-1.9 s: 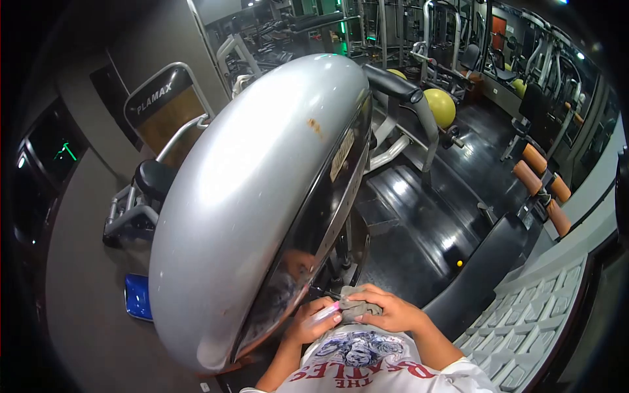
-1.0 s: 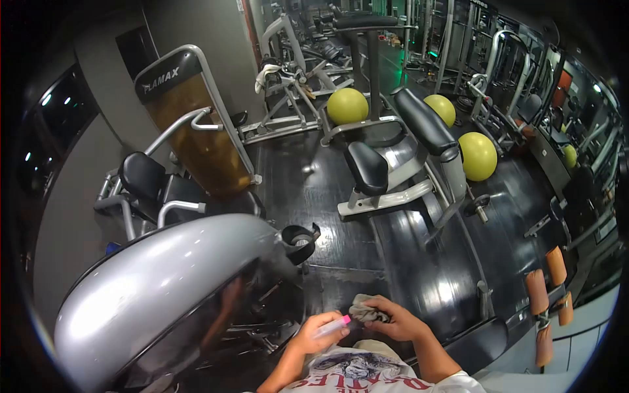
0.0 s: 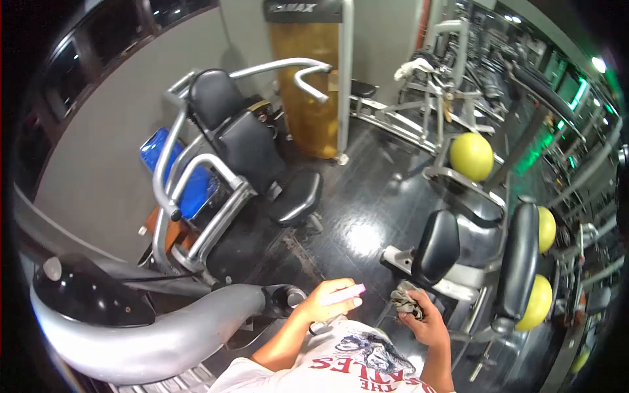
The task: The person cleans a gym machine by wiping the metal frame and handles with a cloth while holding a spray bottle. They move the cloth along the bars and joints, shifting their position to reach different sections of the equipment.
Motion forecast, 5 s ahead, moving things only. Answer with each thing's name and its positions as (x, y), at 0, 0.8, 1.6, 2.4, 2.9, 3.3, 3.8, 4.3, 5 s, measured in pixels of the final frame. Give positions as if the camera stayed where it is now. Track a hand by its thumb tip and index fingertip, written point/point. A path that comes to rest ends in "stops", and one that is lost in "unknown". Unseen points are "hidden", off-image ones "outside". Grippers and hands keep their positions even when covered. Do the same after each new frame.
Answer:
spray bottle with pink nozzle: (344, 295) (340, 194) (245, 179) (246, 183) (248, 202) (248, 217) (250, 244) (237, 254) (241, 196)
gray cleaning cloth: (406, 301) (383, 174) (304, 137) (263, 135) (205, 152) (223, 170) (228, 176) (230, 175) (203, 145)
left hand: (359, 302)/(362, 294) (351, 189)/(349, 190) (246, 170)/(248, 174) (245, 175)/(248, 178) (247, 192)/(247, 197) (246, 206)/(244, 212) (249, 234)/(243, 241) (235, 243)/(233, 249) (242, 188)/(237, 191)
right hand: (399, 318)/(404, 296) (388, 182)/(376, 170) (312, 141)/(298, 138) (270, 137)/(255, 137) (215, 154)/(201, 152) (234, 167)/(225, 173) (238, 174)/(226, 179) (239, 175)/(225, 177) (210, 151)/(199, 148)

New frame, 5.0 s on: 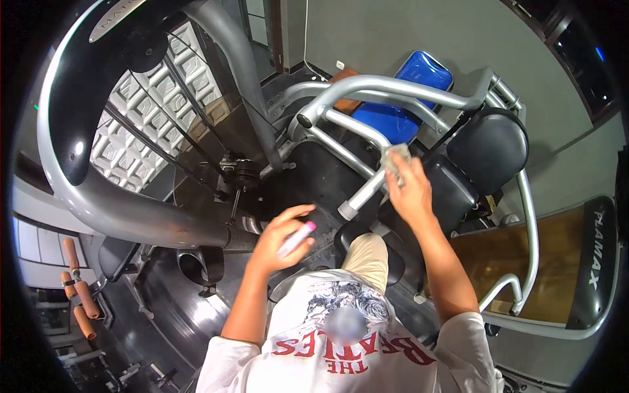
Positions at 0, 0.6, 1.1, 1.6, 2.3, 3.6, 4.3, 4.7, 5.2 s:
spray bottle with pink nozzle: (296, 240) (350, 240) (351, 235) (342, 227) (331, 214) stops
gray cleaning cloth: (395, 159) (401, 154) (398, 151) (390, 163) (369, 185) (397, 154) (394, 143) (351, 108) (349, 115)
left hand: (311, 240)/(306, 233) (359, 241)/(359, 230) (358, 236)/(360, 226) (358, 230)/(354, 222) (348, 213)/(342, 205) (349, 213)/(339, 204) (354, 215)/(341, 212) stops
right hand: (387, 174)/(388, 153) (395, 168)/(393, 146) (391, 166)/(398, 143) (380, 182)/(381, 160) (366, 207)/(362, 183) (392, 167)/(394, 143) (392, 157)/(395, 150) (355, 120)/(352, 114) (348, 134)/(349, 124)

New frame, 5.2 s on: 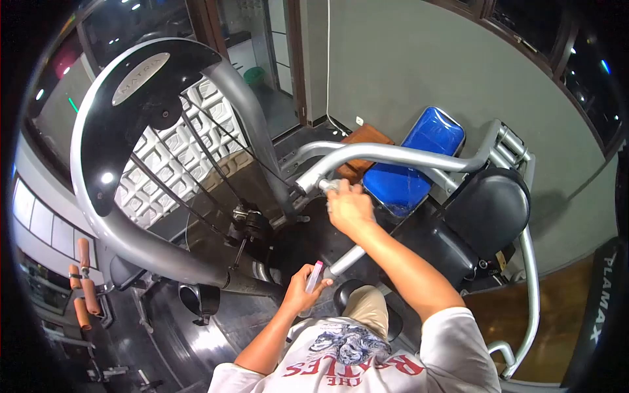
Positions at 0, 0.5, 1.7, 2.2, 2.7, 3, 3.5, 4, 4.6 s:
gray cleaning cloth: (335, 187) (339, 180) (345, 196) (366, 200) (365, 220) (353, 275) (357, 240) (386, 217) (347, 252)
right hand: (333, 205)/(335, 196) (336, 188)/(340, 186) (356, 180)/(338, 183) (373, 196)/(367, 189) (375, 209)/(360, 209) (366, 255)/(356, 248) (375, 231)/(359, 232) (397, 208)/(389, 205) (353, 265)/(352, 259)

